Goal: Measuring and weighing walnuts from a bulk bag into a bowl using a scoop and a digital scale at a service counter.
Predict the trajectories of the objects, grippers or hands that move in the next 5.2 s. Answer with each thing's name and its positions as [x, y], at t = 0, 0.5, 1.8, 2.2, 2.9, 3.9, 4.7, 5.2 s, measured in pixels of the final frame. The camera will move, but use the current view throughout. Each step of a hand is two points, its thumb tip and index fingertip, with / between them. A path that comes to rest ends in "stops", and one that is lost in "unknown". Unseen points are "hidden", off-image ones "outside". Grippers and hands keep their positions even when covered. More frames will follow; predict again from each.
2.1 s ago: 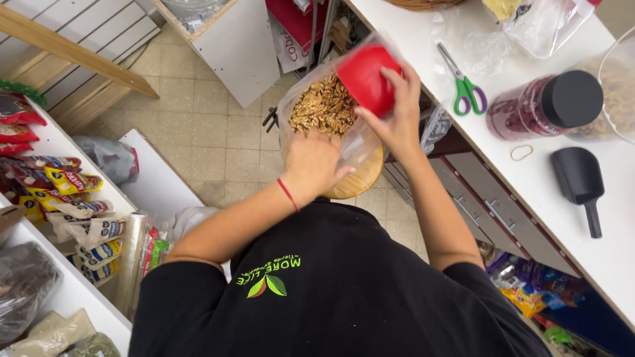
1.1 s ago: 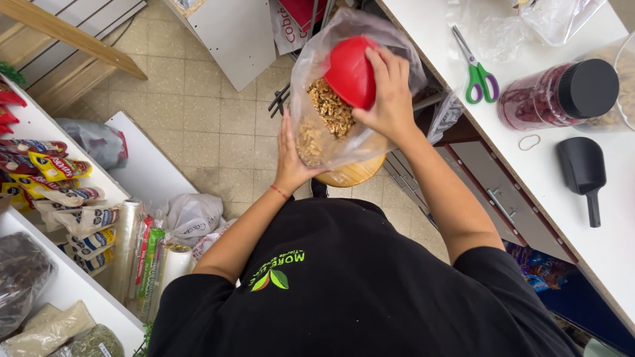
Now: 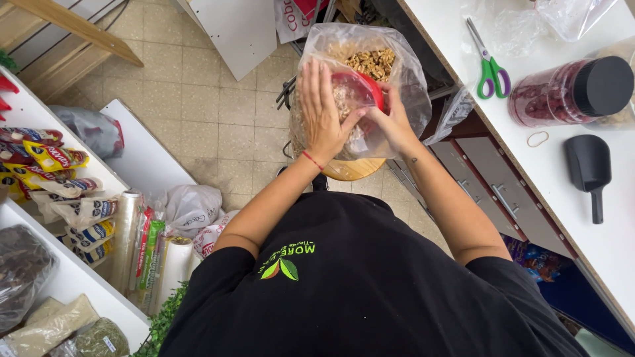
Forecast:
red plastic bowl: [357, 97] [373, 87] [424, 135] [515, 240] outside outside outside outside
clear plastic bulk bag of walnuts: [357, 91] [359, 93] [319, 67] stops
left hand: [365, 113]/[326, 69] [341, 99]/[339, 49] [407, 185]/[422, 85] [490, 281]/[534, 202] outside outside outside outside
right hand: [361, 110]/[371, 87] [399, 87]/[386, 79] [488, 150]/[463, 118] [577, 284]/[555, 236] outside outside outside outside

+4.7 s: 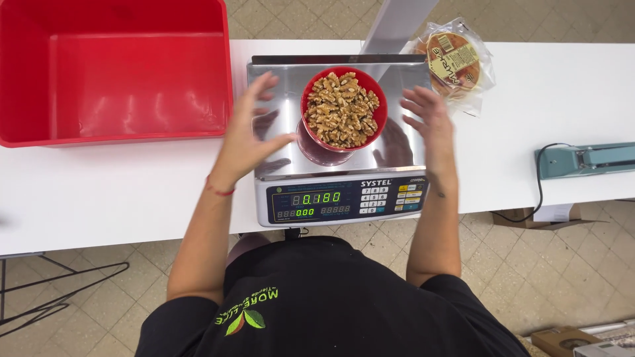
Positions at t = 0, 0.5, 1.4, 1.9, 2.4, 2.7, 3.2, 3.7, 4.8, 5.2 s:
left hand: [303, 144]/[270, 76] [228, 163]/[221, 148] [239, 174]/[232, 155] [162, 242]/[155, 225] outside outside outside outside outside outside
right hand: [443, 111]/[415, 91] [426, 142]/[418, 134] [386, 185]/[387, 168] [206, 270]/[200, 261] outside outside outside outside outside outside

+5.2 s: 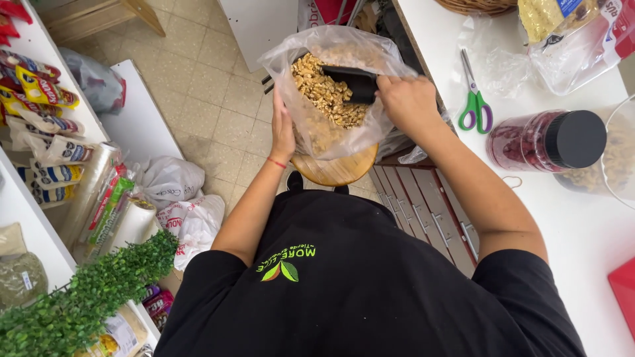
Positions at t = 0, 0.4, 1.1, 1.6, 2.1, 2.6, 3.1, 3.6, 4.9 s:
black plastic scoop: [355, 84] [346, 49] [352, 100] [342, 93] [347, 113] [350, 119] [363, 107] [360, 111] outside
left hand: [282, 112]/[274, 81] [326, 149]/[283, 101] [334, 127]/[290, 89] [296, 110]/[296, 88] [319, 98]/[312, 64] [334, 101]/[322, 63] [355, 141]/[370, 108] [350, 132]/[334, 56] outside
right hand: [380, 94]/[388, 90] [351, 42]/[366, 35] [364, 114]/[380, 120] [346, 117]/[352, 130] [347, 116]/[344, 142] [339, 127]/[338, 140] [373, 117]/[360, 137] [386, 126]/[376, 147] outside

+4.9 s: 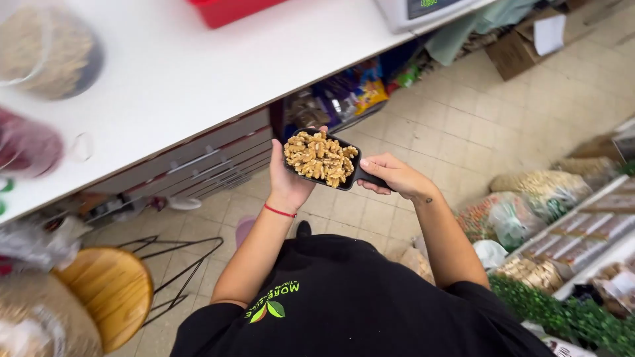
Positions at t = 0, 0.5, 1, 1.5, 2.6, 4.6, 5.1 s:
black plastic scoop: [325, 160] [420, 75] outside outside outside outside hidden
left hand: [270, 134]/[313, 128] [368, 59]/[402, 63] outside outside outside stops
right hand: [360, 162]/[361, 184] [453, 82]/[447, 103] outside outside outside outside unknown

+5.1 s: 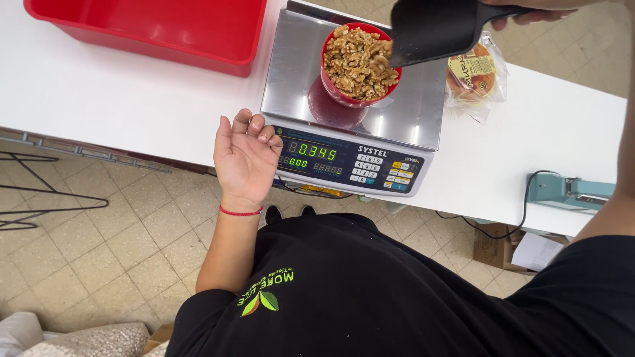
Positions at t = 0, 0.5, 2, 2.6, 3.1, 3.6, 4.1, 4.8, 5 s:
left hand: [224, 118]/[247, 114] [220, 134]/[245, 128] outside outside outside outside outside outside outside

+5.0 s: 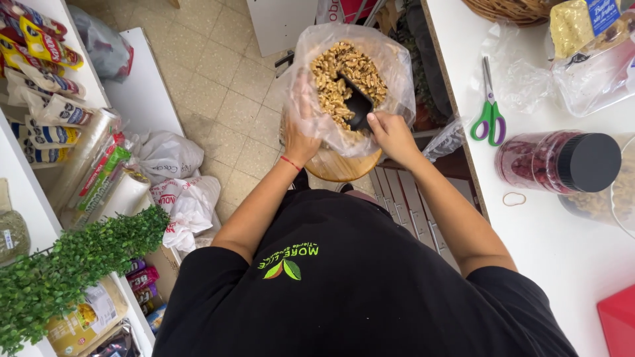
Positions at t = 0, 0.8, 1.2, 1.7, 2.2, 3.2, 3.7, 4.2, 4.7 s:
black plastic scoop: [355, 102] [350, 93] [374, 106] [444, 188] outside outside outside outside outside
left hand: [327, 114]/[306, 84] [295, 109]/[270, 69] [311, 96]/[322, 44] [396, 129]/[442, 126] [532, 330]/[550, 354] outside outside outside outside
right hand: [369, 114]/[373, 132] [376, 103]/[366, 121] [402, 122]/[393, 145] [476, 212]/[460, 237] outside outside outside outside outside

